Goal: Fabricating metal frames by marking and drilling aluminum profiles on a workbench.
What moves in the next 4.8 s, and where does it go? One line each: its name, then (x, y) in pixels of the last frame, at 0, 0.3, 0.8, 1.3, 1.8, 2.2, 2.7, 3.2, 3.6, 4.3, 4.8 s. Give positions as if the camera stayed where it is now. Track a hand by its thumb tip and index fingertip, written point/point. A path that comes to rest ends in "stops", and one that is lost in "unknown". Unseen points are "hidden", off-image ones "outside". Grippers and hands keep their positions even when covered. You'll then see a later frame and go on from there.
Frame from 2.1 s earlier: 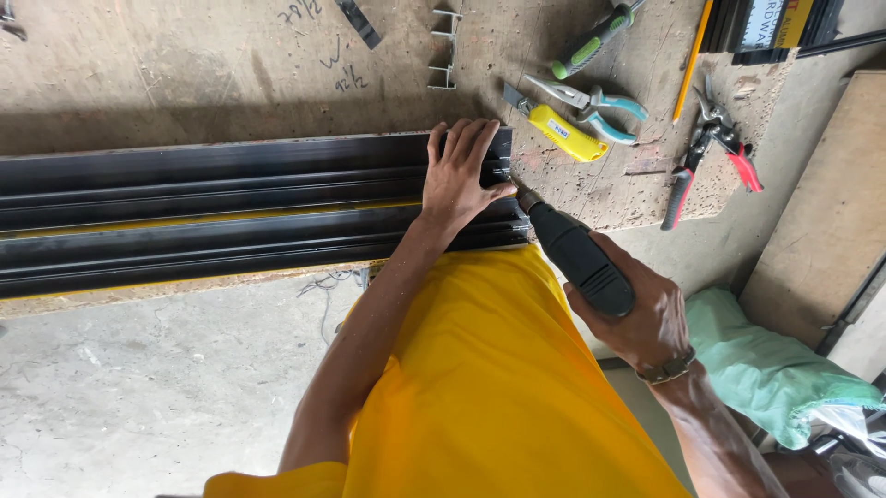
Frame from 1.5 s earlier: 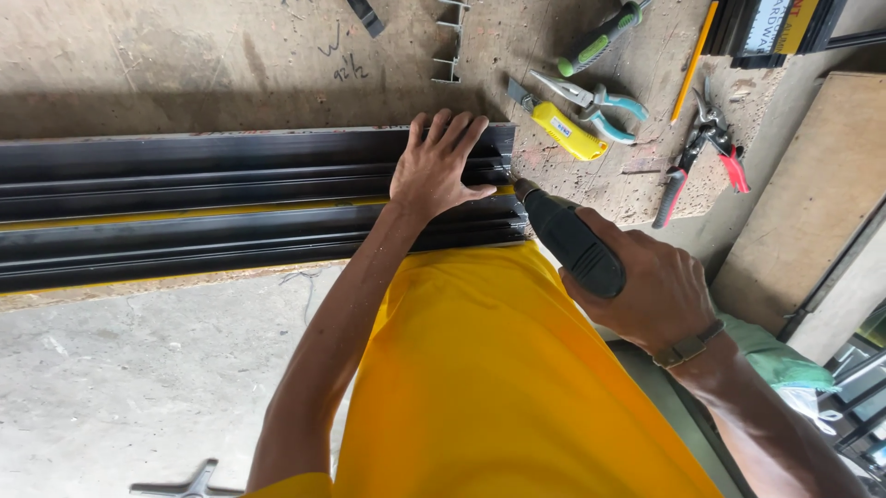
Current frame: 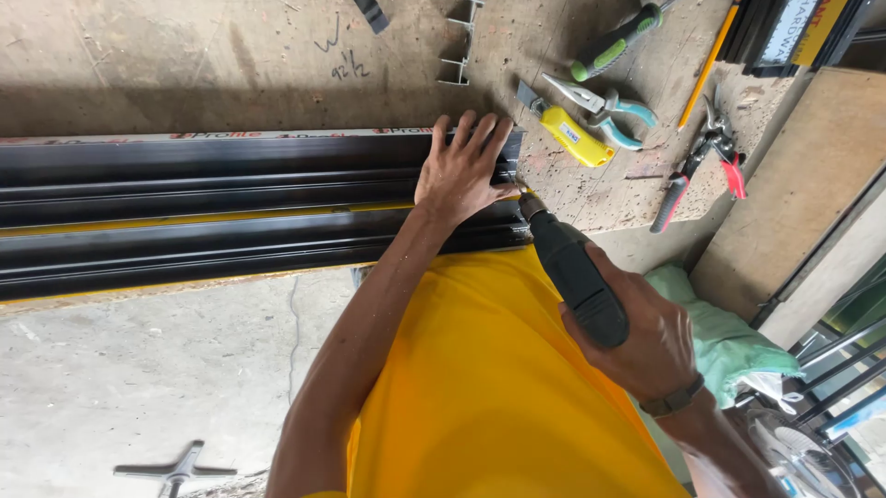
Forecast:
black electric drill: (573, 274) (574, 280) (570, 263) (611, 257) (599, 275) (597, 276) (595, 277) (583, 269) (581, 253) stops
left hand: (523, 187)/(509, 123) (524, 187)/(509, 122) (512, 192)/(511, 126) (521, 195)/(508, 119) (523, 189)/(514, 124) (516, 183)/(513, 124) (517, 184)/(513, 125) (503, 190)/(504, 127) stops
right hand: (565, 312)/(590, 244) (565, 312)/(595, 252) (562, 306)/(580, 227) (613, 292)/(630, 230) (586, 308)/(615, 250) (587, 309)/(614, 253) (583, 310)/(613, 252) (574, 310)/(596, 241) (574, 298)/(584, 219) (587, 292)/(580, 221) (583, 293)/(579, 219)

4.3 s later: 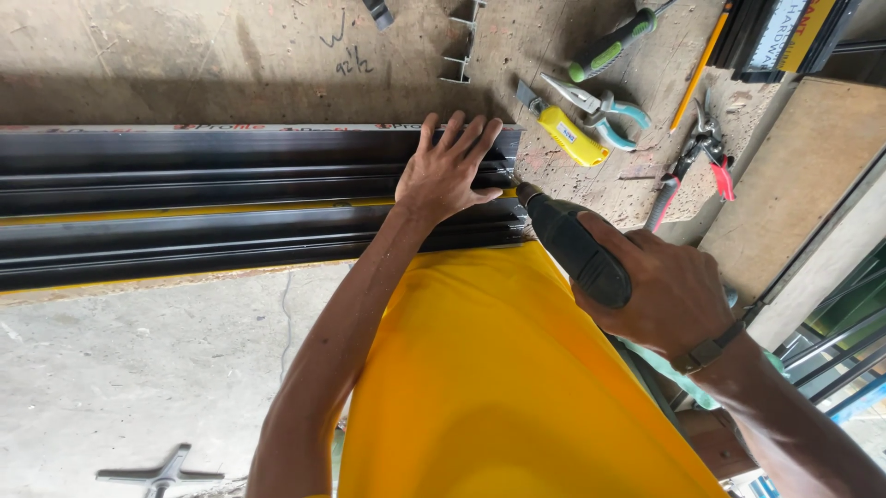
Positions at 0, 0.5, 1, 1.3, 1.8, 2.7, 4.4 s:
black electric drill: (574, 246) (573, 247) (567, 254) (579, 246) (572, 262) (567, 244) (687, 271)
left hand: (501, 190)/(497, 120) (501, 191)/(497, 120) (497, 185)/(502, 123) (498, 185)/(502, 122) (498, 185)/(500, 124) (501, 190)/(498, 120) (523, 195)/(513, 130)
right hand: (585, 284)/(578, 214) (580, 285)/(578, 212) (554, 300)/(565, 224) (574, 289)/(582, 212) (572, 293)/(566, 234) (559, 279)/(548, 215) (682, 308)/(721, 256)

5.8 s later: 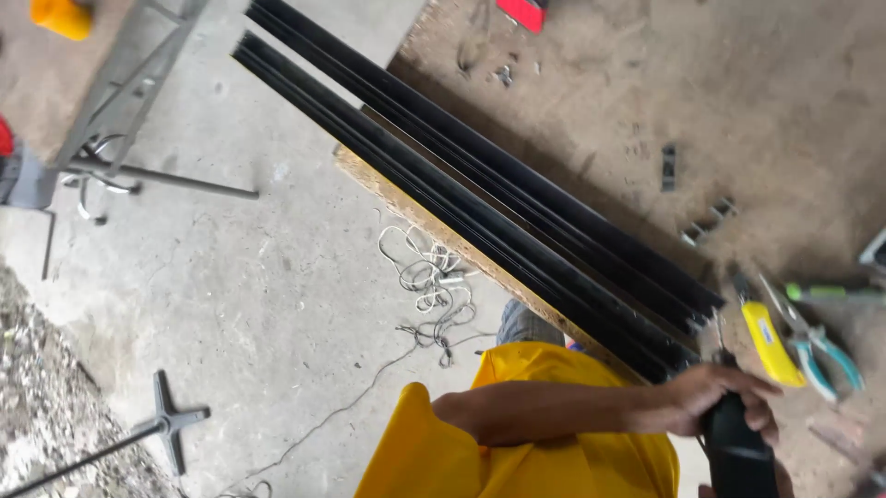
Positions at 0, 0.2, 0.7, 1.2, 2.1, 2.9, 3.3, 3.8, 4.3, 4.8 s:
black electric drill: (734, 440) (712, 460) (767, 402) (759, 378) (755, 374) (760, 349) (760, 327) (763, 330) (764, 332) (756, 338)
left hand: (762, 406)/(765, 401) (727, 378)/(732, 401) (697, 333)/(713, 278) (702, 319)/(710, 285) (702, 319)/(710, 283) (664, 297)/(681, 263) stops
right hand: (664, 490)/(713, 450) (686, 487)/(750, 464) (744, 425)/(798, 405) (739, 401)/(787, 378) (734, 397)/(782, 374) (736, 373)/(783, 338) (752, 355)/(777, 309) (746, 353)/(780, 314) (748, 352)/(785, 317) (739, 357)/(781, 324)

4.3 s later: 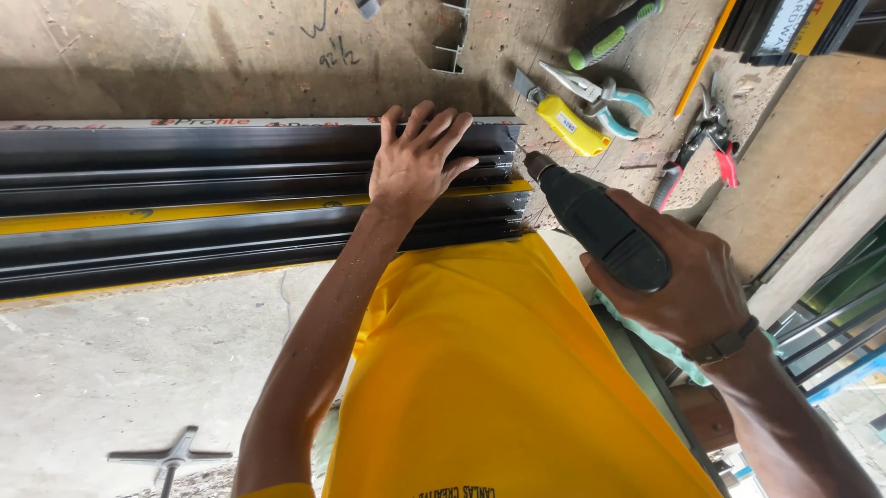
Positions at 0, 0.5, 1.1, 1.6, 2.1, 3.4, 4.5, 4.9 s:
black electric drill: (598, 225) (593, 233) (578, 243) (560, 242) (562, 241) (595, 203) (633, 151) (605, 242)
right hand: (593, 263)/(613, 193) (585, 267)/(610, 201) (569, 280)/(599, 216) (563, 281)/(567, 219) (564, 283)/(554, 219) (609, 255)/(594, 174) (627, 195)/(637, 138) (587, 271)/(617, 220)

